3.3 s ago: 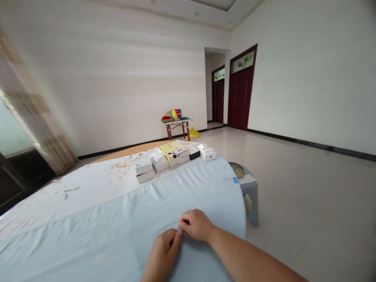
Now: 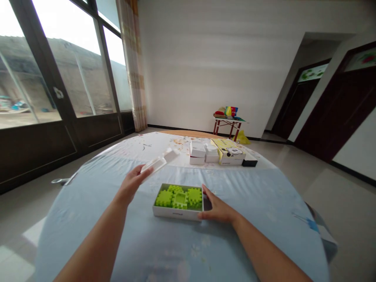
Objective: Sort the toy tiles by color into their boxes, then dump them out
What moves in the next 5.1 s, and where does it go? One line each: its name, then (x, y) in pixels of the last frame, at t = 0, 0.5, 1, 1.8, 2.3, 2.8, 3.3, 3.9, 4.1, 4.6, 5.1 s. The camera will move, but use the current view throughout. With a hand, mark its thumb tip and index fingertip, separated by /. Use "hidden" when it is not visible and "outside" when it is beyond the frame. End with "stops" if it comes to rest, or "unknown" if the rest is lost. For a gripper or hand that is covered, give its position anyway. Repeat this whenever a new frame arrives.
white iPhone box: (178, 208) (165, 183) (155, 181) (149, 178) (155, 169) (173, 163) (175, 172) (166, 177) (166, 180) (161, 186) (139, 171)
white insert tray with earphone cutouts: (160, 162) (115, 166) (115, 172) (120, 173) (121, 173) (141, 170) (152, 169) (159, 174) (159, 177) (158, 179) (136, 164)
bunch of green toy tiles: (179, 198) (166, 181) (154, 181) (140, 196) (148, 210) stops
left hand: (152, 169)/(153, 169) (116, 172)/(102, 173) (115, 179)/(102, 179) (118, 179)/(107, 178) (118, 179)/(107, 178) (135, 176)/(129, 170) (145, 175)/(141, 162) (150, 172)/(151, 160) (151, 176)/(146, 156) (141, 190)/(147, 163) (130, 176)/(112, 158)
right hand: (200, 219)/(202, 186) (177, 198)/(187, 170) (168, 192)/(175, 176) (163, 194)/(164, 180) (172, 185)/(169, 172) (188, 167)/(192, 163) (188, 168)/(190, 164) (186, 170)/(188, 167) (186, 170)/(187, 167) (186, 168)/(184, 170) (191, 167)/(189, 169)

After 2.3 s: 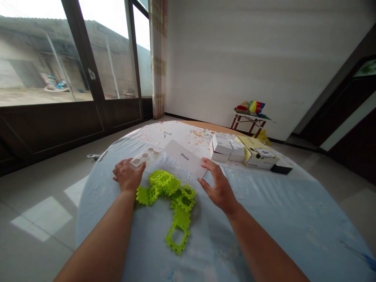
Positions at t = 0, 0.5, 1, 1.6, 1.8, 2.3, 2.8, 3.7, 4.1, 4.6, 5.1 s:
white iPhone box: (185, 160) (199, 156) (199, 165) (189, 169) (188, 172) (185, 178) (162, 158) (138, 151) (131, 155) stops
white insert tray with earphone cutouts: (146, 157) (166, 158) (177, 159) (183, 165) (183, 168) (183, 170) (160, 151) (139, 149) (134, 151) stops
bunch of green toy tiles: (169, 201) (169, 201) (169, 201) (169, 201) (169, 201) (169, 201) (169, 201) (169, 201) (169, 201) (177, 197) (181, 206)
white vivo box: (219, 156) (219, 156) (219, 156) (219, 156) (219, 156) (219, 156) (219, 156) (219, 156) (219, 152) (221, 159) (217, 170)
white box lid with printed label: (221, 144) (221, 144) (221, 144) (221, 144) (221, 144) (221, 144) (221, 144) (221, 144) (221, 143) (223, 148) (219, 157)
left hand: (143, 162)/(133, 159) (160, 162)/(154, 155) (173, 164)/(168, 149) (177, 162)/(177, 149) (177, 166)/(172, 144) (170, 180)/(173, 151) (157, 162)/(140, 141) (150, 153)/(127, 142) (158, 160)/(156, 156) (189, 181)/(185, 174) (209, 175)/(201, 154)
right hand: (202, 180)/(201, 166) (219, 163)/(221, 159) (218, 164)/(217, 160) (216, 166)/(215, 162) (216, 166)/(215, 162) (217, 164)/(212, 165) (219, 163)/(216, 165) (221, 161)/(230, 159) (210, 151)/(232, 150) (219, 159)/(240, 155) (224, 179)/(245, 162)

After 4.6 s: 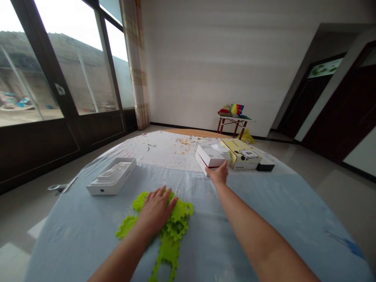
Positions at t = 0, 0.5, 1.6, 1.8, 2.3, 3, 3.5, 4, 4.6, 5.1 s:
bunch of green toy tiles: (164, 222) (169, 262) stops
white vivo box: (209, 167) (207, 182) (189, 187) (182, 187) (185, 188) (185, 177) (188, 173) (206, 165) (202, 183) (199, 190)
white box lid with printed label: (210, 155) (209, 168) (141, 166) (144, 169) (140, 171) (135, 169) (140, 170) (150, 168) (186, 187) (188, 188)
bunch of red toy tiles: hidden hidden (188, 189) (180, 194) (180, 199) (173, 199) (175, 237) stops
left hand: (176, 200)/(172, 191) (197, 189)/(186, 168) (143, 180)/(117, 174) (145, 183)/(117, 177) (142, 184)/(112, 179) (140, 183)/(104, 179) (144, 184)/(111, 179) (150, 184)/(119, 170) (171, 200)/(159, 166) (173, 198)/(163, 167)
right hand: (207, 168)/(226, 160) (213, 190)/(232, 168) (199, 207)/(203, 182) (199, 209)/(195, 189) (202, 200)/(203, 183) (203, 200)/(202, 189) (207, 195)/(204, 188) (219, 178)/(225, 167) (218, 179)/(216, 169) (219, 178)/(216, 168)

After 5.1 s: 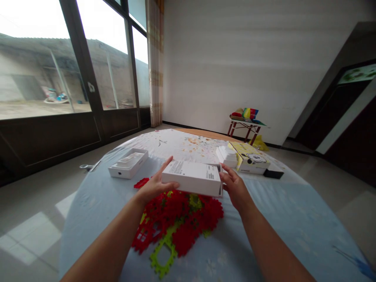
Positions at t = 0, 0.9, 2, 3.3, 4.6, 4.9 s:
white vivo box: (201, 182) (202, 191) (201, 193) (152, 159) (155, 157) (155, 157)
white box lid with printed label: (192, 177) (200, 173) (200, 179) (156, 153) (158, 149) (158, 149)
left hand: (178, 184)/(171, 158) (173, 166)/(177, 158) (182, 195)/(177, 159) (157, 160)/(134, 154) (140, 165)/(144, 165) (144, 165)/(146, 166)
right hand: (220, 173)/(219, 165) (225, 169)/(219, 167) (224, 168)/(215, 168) (222, 173)/(218, 173) (219, 160)/(235, 158) (218, 157)/(236, 159)

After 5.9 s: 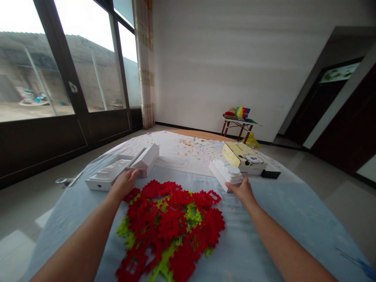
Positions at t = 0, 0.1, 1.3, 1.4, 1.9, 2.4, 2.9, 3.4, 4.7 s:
plain white box: (225, 177) (225, 179) (202, 200) (202, 198) (197, 191) (196, 193) (194, 180) (207, 169) (205, 197)
white molded insert with round bump: (227, 169) (227, 171) (203, 180) (201, 177) (139, 157) (134, 162) (130, 166) (135, 167) (193, 190)
bunch of blue toy tiles: hidden hidden hidden (206, 194) (193, 190) (188, 196) (177, 205) (182, 208) (182, 208)
left hand: (138, 172)/(139, 178) (133, 173)/(134, 180) (192, 190)/(189, 167) (191, 187)/(185, 165) (140, 172)/(136, 166) unknown

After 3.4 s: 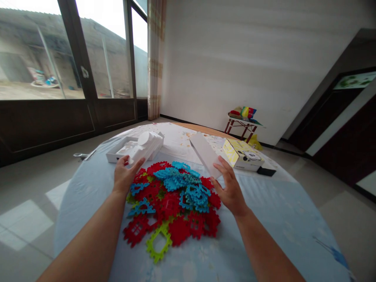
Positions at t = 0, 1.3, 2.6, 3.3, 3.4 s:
plain white box: (207, 155) (202, 180) (134, 140) (121, 146) (122, 145)
white molded insert with round bump: (143, 149) (192, 172) (131, 133) (123, 139) (123, 139)
left hand: (143, 159)/(130, 156) (181, 178)/(180, 156) (129, 144)/(102, 131) (129, 147)/(98, 140) (125, 145)/(94, 141)
right hand: (214, 179)/(213, 166) (221, 170)/(220, 163) (228, 165)/(225, 164) (224, 169)/(221, 168) (224, 169)/(222, 169)

